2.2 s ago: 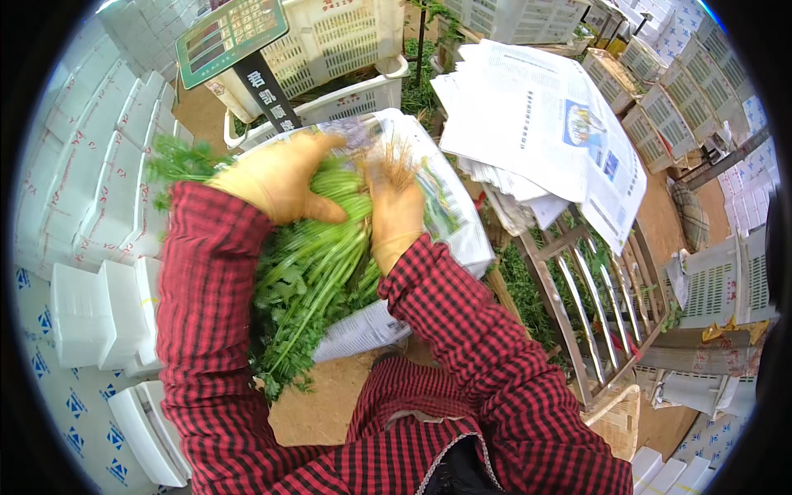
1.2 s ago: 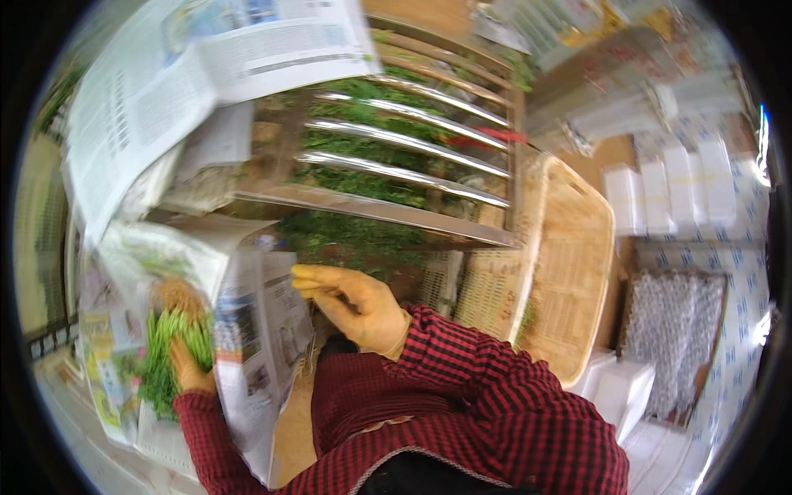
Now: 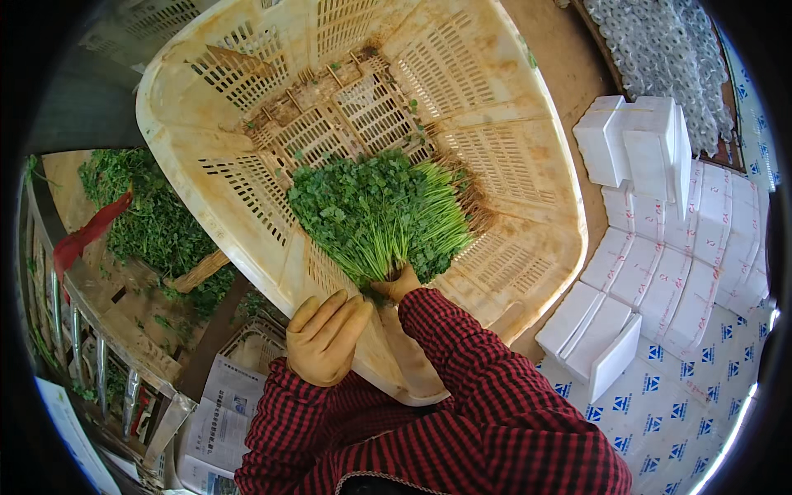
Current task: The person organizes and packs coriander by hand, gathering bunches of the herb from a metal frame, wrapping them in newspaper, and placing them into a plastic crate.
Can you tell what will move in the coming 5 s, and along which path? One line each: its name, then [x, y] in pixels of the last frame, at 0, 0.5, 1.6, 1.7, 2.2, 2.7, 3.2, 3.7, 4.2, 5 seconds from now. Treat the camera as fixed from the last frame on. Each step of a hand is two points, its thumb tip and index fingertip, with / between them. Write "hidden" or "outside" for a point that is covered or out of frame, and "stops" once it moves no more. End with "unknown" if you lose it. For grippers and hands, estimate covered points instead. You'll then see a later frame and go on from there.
bunch of coriander: [365, 223] [367, 220] [375, 200] [372, 197] [382, 193] [394, 185] [377, 175] [371, 166] [371, 164] [391, 160]
left hand: [345, 326]/[363, 301] [351, 325]/[366, 306] [346, 260]/[325, 252] [342, 262]/[324, 251] [351, 250]/[337, 226] [335, 211]/[346, 198] [376, 217]/[377, 221] [359, 194]/[363, 195] [358, 190]/[362, 195] [363, 183]/[373, 184]
right hand: [369, 283]/[399, 257] [362, 288]/[396, 265] [418, 246]/[409, 245] [414, 245]/[405, 243] [419, 246]/[414, 234] [409, 243]/[416, 231] [366, 244]/[377, 228] [431, 203]/[426, 205] [499, 154]/[484, 141] [391, 236]/[396, 231]

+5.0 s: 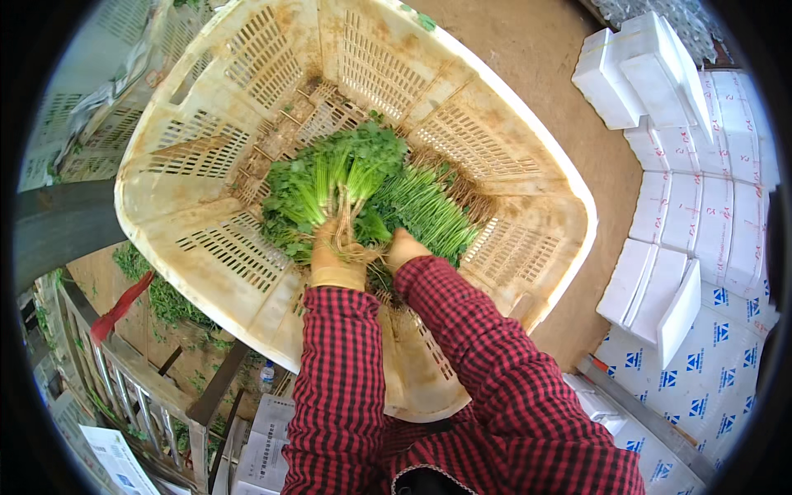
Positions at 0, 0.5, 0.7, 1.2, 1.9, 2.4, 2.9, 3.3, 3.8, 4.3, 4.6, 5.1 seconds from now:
bunch of coriander: [332, 188] [341, 205] [340, 198] [330, 196] [80, 399] [122, 380] [118, 398] [117, 407] [121, 373] [125, 381] [131, 396] [118, 402]
left hand: [328, 215]/[338, 213] [352, 239]/[361, 239] [351, 229]/[355, 230] [325, 229]/[332, 227] [149, 465]/[129, 444] [169, 407]/[152, 399] [172, 387]/[160, 380] [166, 412]/[160, 401] [176, 414]/[171, 403] [137, 400]/[144, 403] [150, 411]/[151, 416] [136, 422]/[124, 441]
right hand: [388, 252]/[395, 245] [381, 269]/[372, 256] [403, 218]/[402, 218] [432, 236]/[437, 234] [430, 250]/[438, 246] [145, 401]/[110, 371] [165, 463]/[159, 448] [169, 463]/[168, 453] [147, 405]/[161, 375] [131, 402]/[105, 340] [119, 386]/[88, 324] [118, 387]/[87, 332]

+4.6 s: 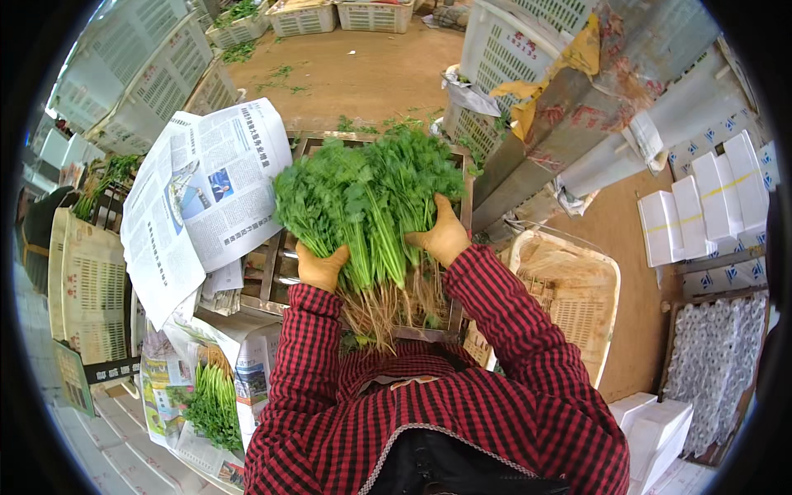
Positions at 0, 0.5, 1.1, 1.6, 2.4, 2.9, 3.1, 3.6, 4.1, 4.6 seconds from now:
bunch of coriander: [371, 229] [390, 228] [381, 228] [371, 227] [367, 230] [369, 232] [367, 221] [375, 232] [366, 228] [386, 223]
left hand: [353, 246]/[318, 231] [367, 244]/[319, 210] [335, 253]/[312, 229] [325, 250]/[320, 229] [319, 243]/[337, 234] [316, 244]/[334, 235] [317, 241]/[334, 232] [318, 240]/[337, 231] [323, 241]/[340, 231] [335, 243]/[340, 207]
right hand: [414, 237]/[447, 199] [420, 241]/[447, 201] [428, 240]/[443, 201] [369, 253]/[377, 219] [399, 236]/[396, 237] [376, 256]/[379, 249] [368, 249]/[368, 230] [435, 249]/[418, 246] [377, 192]/[375, 189] [428, 276]/[437, 276]

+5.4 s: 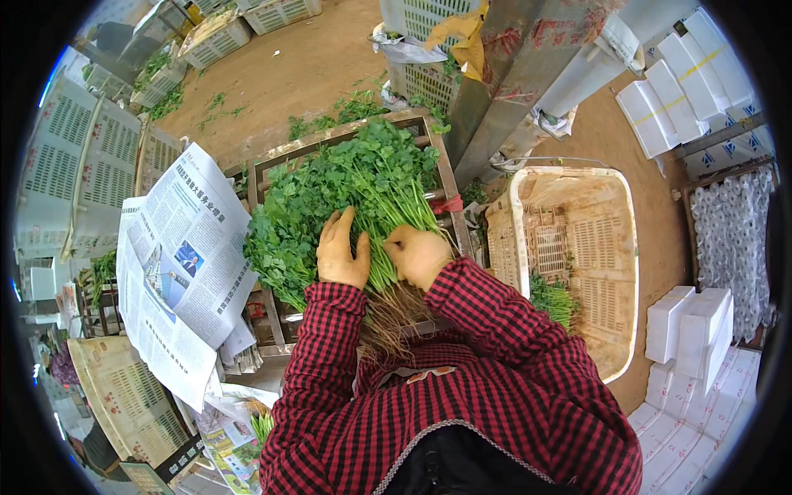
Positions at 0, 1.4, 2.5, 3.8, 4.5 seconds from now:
bunch of coriander: [353, 229] [353, 230] [359, 227] [363, 221] [370, 215]
left hand: [358, 235]/[348, 208] [357, 238]/[346, 211] [354, 216]/[363, 190] [350, 214]/[350, 188] [385, 226]/[368, 183]
right hand: [388, 245]/[394, 241] [447, 341]/[456, 339] [395, 266]/[401, 265] [431, 240]/[442, 218] [403, 284]/[399, 266]

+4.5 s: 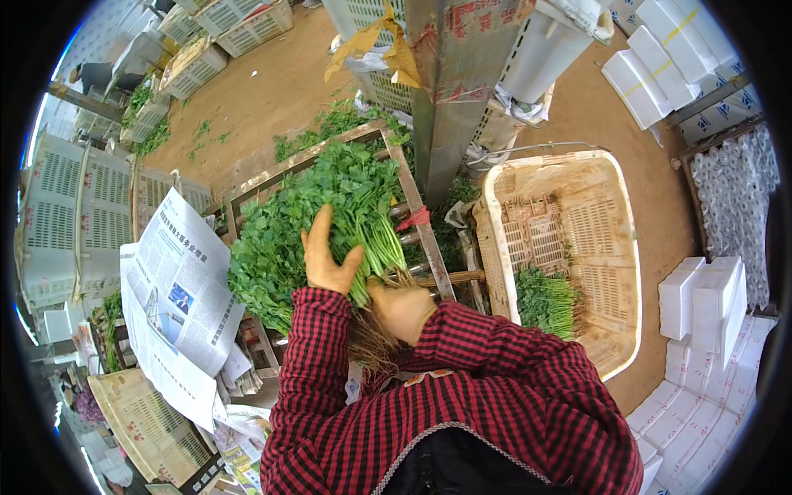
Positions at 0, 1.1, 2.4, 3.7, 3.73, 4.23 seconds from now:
bunch of coriander: [332, 241] [325, 258] [313, 257] [309, 262] [308, 260] [315, 264]
left hand: [352, 247]/[328, 208] [342, 235]/[338, 208] [288, 287]/[267, 289] [331, 249]/[333, 224] [332, 249]/[334, 223] [302, 284]/[283, 261]
right hand: [378, 301]/[373, 284] [453, 337]/[453, 329] [359, 257]/[378, 205] [373, 286]/[374, 268] [363, 292]/[366, 277] [472, 212]/[470, 197]

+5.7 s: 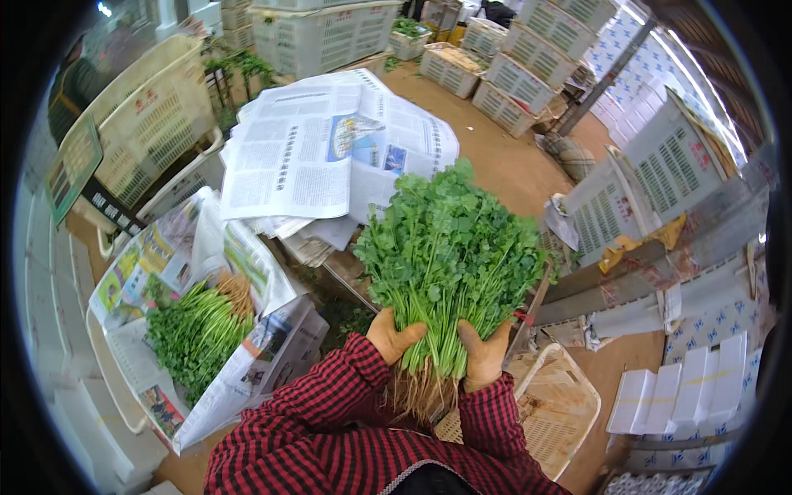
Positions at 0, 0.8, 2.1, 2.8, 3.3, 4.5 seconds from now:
bunch of coriander: [445, 282] [172, 323] [190, 316] [195, 320] [205, 319] [161, 332]
newspaper sheet with blue picture: [337, 148] [337, 148] [337, 148] [337, 148] [337, 148] [255, 223]
left hand: [425, 328]/[410, 302] [216, 318]/[234, 319] [189, 313]/[172, 291] [242, 366]/[215, 323] [246, 359]/[221, 319] [188, 283]/[208, 265]
right hand: [460, 322]/[501, 304] [184, 305]/[162, 282] [233, 291]/[234, 288] [216, 297]/[225, 297] [280, 330]/[280, 333] [229, 250]/[235, 250]

